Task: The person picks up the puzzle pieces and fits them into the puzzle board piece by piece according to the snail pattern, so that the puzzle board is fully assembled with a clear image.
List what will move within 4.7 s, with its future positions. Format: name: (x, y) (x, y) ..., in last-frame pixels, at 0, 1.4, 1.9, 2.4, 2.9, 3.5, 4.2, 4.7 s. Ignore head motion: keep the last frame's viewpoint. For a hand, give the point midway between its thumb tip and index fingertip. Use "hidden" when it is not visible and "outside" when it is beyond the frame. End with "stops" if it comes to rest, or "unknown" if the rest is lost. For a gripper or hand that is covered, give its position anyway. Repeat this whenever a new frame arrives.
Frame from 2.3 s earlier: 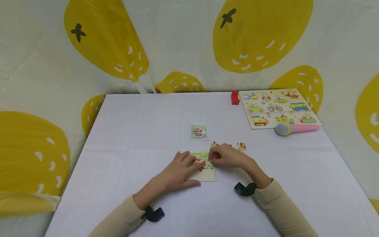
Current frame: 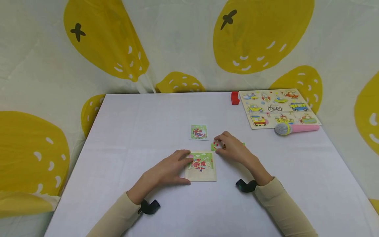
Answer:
mostly green corner puzzle piece: (215, 147) (203, 157) (195, 169) (193, 173) stops
right hand: (220, 146) (208, 154) (199, 167) (197, 170) (197, 172) (199, 169) (215, 150) (224, 145)

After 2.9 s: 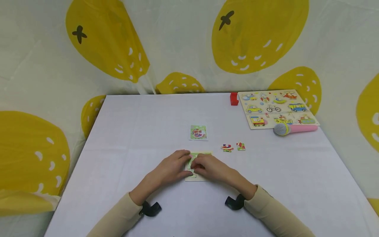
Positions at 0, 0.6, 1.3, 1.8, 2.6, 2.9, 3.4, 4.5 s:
red and white striped puzzle piece: (227, 148) (227, 148) (227, 148) (227, 148) (226, 148) (226, 147) (224, 147) (205, 165)
right hand: (196, 171) (199, 169) (215, 150) (223, 145) (229, 148) (229, 148) (228, 147) (210, 164)

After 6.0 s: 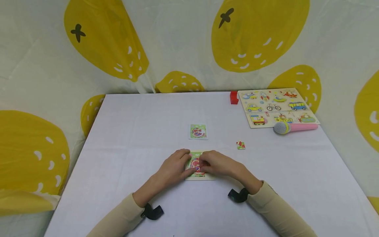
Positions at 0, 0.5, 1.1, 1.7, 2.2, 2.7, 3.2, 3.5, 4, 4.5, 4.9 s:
red and green corner puzzle piece: (241, 145) (241, 145) (241, 145) (241, 145) (241, 145) (241, 145) (241, 144) (241, 143) (238, 145) (226, 150) (216, 161)
right hand: (205, 171) (206, 170) (206, 170) (210, 162) (224, 150) (237, 145) (244, 145) (243, 145) (242, 144) (231, 149) (221, 159)

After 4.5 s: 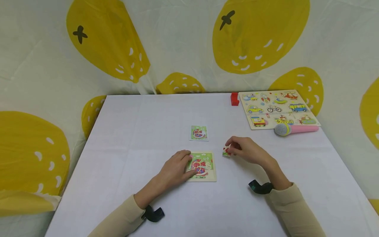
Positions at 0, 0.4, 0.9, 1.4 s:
red and green corner puzzle piece: (227, 151) (217, 163) (211, 171) (210, 172)
right hand: (232, 150) (221, 161) (214, 170) (212, 170)

